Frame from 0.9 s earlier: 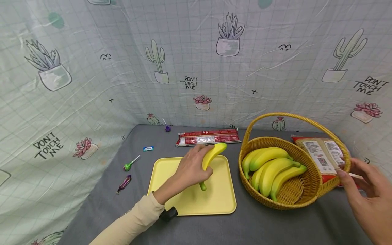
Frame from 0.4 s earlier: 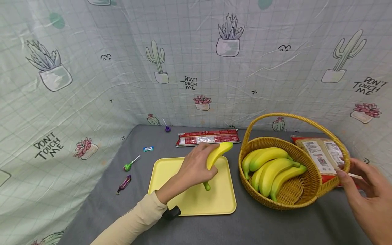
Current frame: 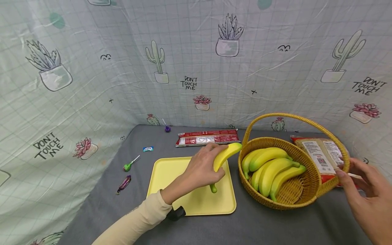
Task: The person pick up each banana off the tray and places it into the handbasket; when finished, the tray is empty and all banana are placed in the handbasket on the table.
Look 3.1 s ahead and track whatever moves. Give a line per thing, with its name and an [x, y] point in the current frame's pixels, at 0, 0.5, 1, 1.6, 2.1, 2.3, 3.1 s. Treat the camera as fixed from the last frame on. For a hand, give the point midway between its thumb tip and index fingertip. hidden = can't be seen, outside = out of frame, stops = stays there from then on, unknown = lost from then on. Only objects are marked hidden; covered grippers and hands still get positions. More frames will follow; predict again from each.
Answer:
yellow banana: [221, 158] [232, 159] [249, 160] [262, 158] [269, 158] [268, 159] [264, 161]
left hand: [223, 158] [234, 159] [251, 161] [263, 159] [272, 157] [270, 158] [257, 158]

